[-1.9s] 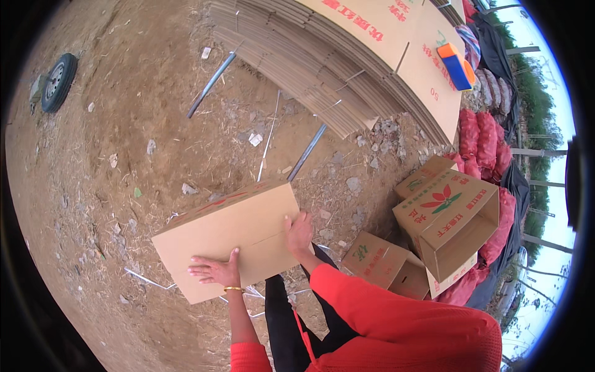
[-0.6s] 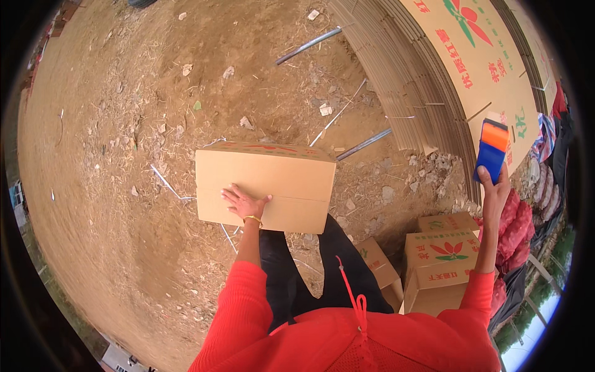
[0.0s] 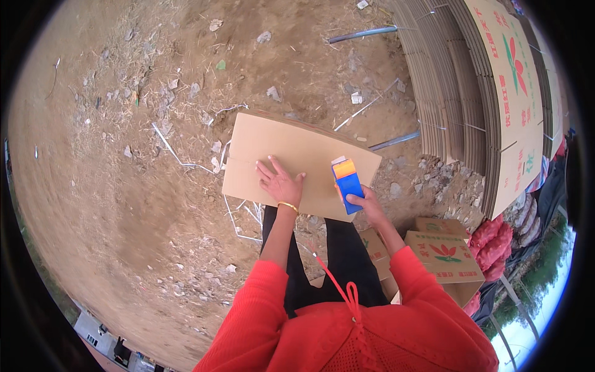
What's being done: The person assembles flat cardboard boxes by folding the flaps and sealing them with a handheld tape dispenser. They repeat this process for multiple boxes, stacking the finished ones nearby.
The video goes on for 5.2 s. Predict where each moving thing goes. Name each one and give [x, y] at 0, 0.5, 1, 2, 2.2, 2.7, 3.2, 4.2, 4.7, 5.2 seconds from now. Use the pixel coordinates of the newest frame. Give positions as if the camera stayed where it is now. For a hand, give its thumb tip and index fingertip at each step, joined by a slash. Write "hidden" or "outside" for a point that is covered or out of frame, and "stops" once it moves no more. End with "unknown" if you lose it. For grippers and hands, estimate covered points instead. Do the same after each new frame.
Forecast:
cardboard box: [299, 166] [307, 164] [304, 156] [301, 153] [297, 152] [297, 152] [297, 152] [300, 155] [286, 155] [282, 155]
blue and orange tape dispenser: [348, 185] [366, 176] [344, 173] [315, 178] [303, 177] [270, 178] [288, 184] [291, 187] [299, 187] [303, 180]
left hand: [304, 176]/[266, 155] [304, 171]/[267, 147] [307, 170]/[271, 147] [288, 159]/[274, 149] [272, 155]/[284, 152] [254, 156]/[257, 158] [212, 134]/[214, 136] [255, 143]/[250, 143] [252, 133]/[256, 130] [269, 150]/[248, 135]
right hand: [347, 196]/[345, 188] [366, 187]/[366, 178] [347, 187]/[352, 173] [320, 197]/[323, 180] [310, 196]/[312, 179] [278, 191]/[287, 180] [295, 195]/[307, 191] [298, 199]/[309, 196] [304, 198]/[315, 195] [305, 189]/[325, 185]

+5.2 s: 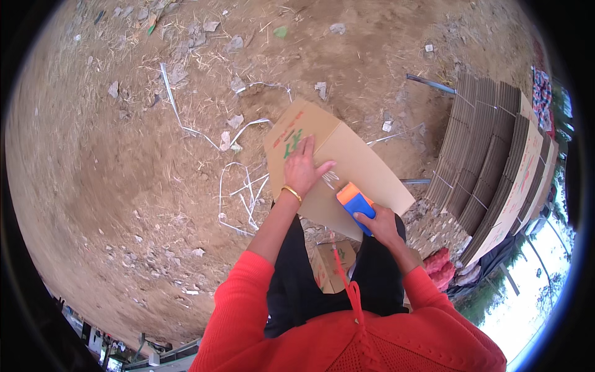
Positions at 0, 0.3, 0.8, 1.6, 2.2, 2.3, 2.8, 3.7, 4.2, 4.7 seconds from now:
cardboard box: [335, 169] [335, 169] [345, 176] [354, 192] [359, 188] [360, 187] [382, 192] [389, 194] [383, 195] [368, 190]
blue and orange tape dispenser: [357, 206] [353, 204] [351, 207] [386, 228] [386, 226] [386, 226] [385, 222] [368, 198] [364, 208] [359, 209]
left hand: [332, 164]/[309, 136] [337, 167]/[331, 139] [336, 168]/[332, 140] [315, 156]/[315, 130] [366, 196]/[366, 174] [372, 200]/[374, 179] [375, 201]/[376, 182] [379, 204]/[380, 184] [378, 202]/[378, 182] [373, 199]/[375, 180]
right hand: [357, 215]/[369, 214] [352, 212]/[367, 211] [352, 216]/[364, 215] [385, 236]/[390, 232] [386, 236]/[390, 231] [386, 235]/[389, 230] [387, 232]/[387, 220] [366, 205]/[368, 203] [362, 202]/[360, 208] [356, 205]/[357, 213]

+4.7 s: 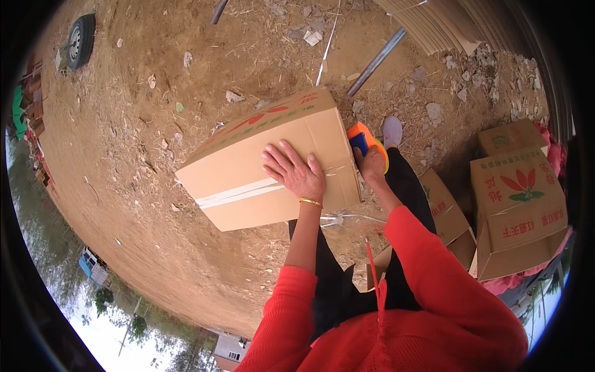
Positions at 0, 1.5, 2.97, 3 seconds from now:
cardboard box: [274, 163] [267, 162] [210, 176] [210, 176]
blue and orange tape dispenser: [366, 146] [300, 114] [259, 220] [260, 222]
left hand: [311, 154]/[279, 141] [233, 234]/[238, 232] [178, 150]/[181, 150] [168, 143]/[172, 143]
right hand: [355, 148]/[370, 151] [301, 128]/[320, 114] [258, 234]/[267, 216] [262, 237]/[270, 220]

